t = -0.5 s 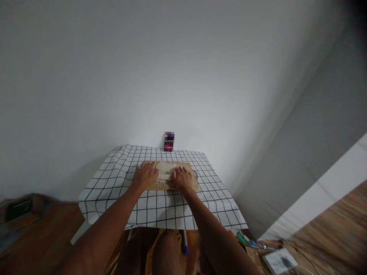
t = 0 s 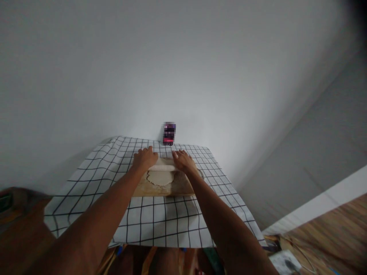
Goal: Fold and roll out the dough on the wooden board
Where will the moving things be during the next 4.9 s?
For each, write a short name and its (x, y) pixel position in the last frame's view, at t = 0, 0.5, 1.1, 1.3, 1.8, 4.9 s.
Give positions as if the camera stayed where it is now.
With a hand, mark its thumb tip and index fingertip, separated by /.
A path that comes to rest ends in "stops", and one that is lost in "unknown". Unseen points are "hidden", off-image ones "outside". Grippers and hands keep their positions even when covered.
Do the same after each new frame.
left hand: (155, 153)/(151, 152) (155, 157)/(152, 153) (157, 161)/(156, 157) (158, 153)/(154, 154) (157, 153)/(152, 156) (158, 150)/(154, 154)
right hand: (173, 152)/(173, 154) (174, 161)/(174, 163) (173, 162)/(174, 165) (173, 154)/(174, 157) (171, 154)/(170, 156) (170, 143)/(172, 153)

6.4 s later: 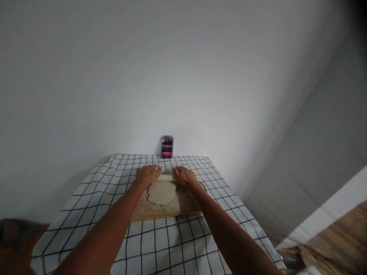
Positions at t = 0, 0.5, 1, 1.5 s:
left hand: (158, 168)/(156, 171) (158, 164)/(153, 167) (159, 171)/(155, 175) (159, 177)/(154, 180)
right hand: (174, 168)/(174, 173) (170, 165)/(171, 170) (176, 175)/(175, 176) (177, 182)/(176, 178)

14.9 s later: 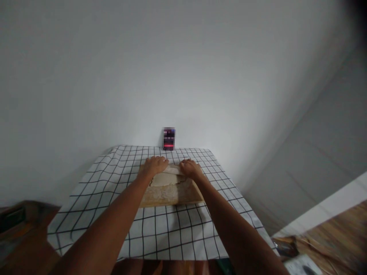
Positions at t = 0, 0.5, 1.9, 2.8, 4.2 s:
left hand: (166, 160)/(164, 163) (162, 168)/(162, 167) stops
right hand: (181, 163)/(181, 165) (182, 173)/(181, 176) (182, 166)/(182, 168) stops

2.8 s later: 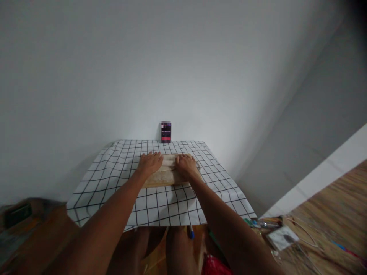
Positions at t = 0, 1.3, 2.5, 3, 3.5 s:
wooden rolling pin: (169, 163) (169, 162) (170, 158) stops

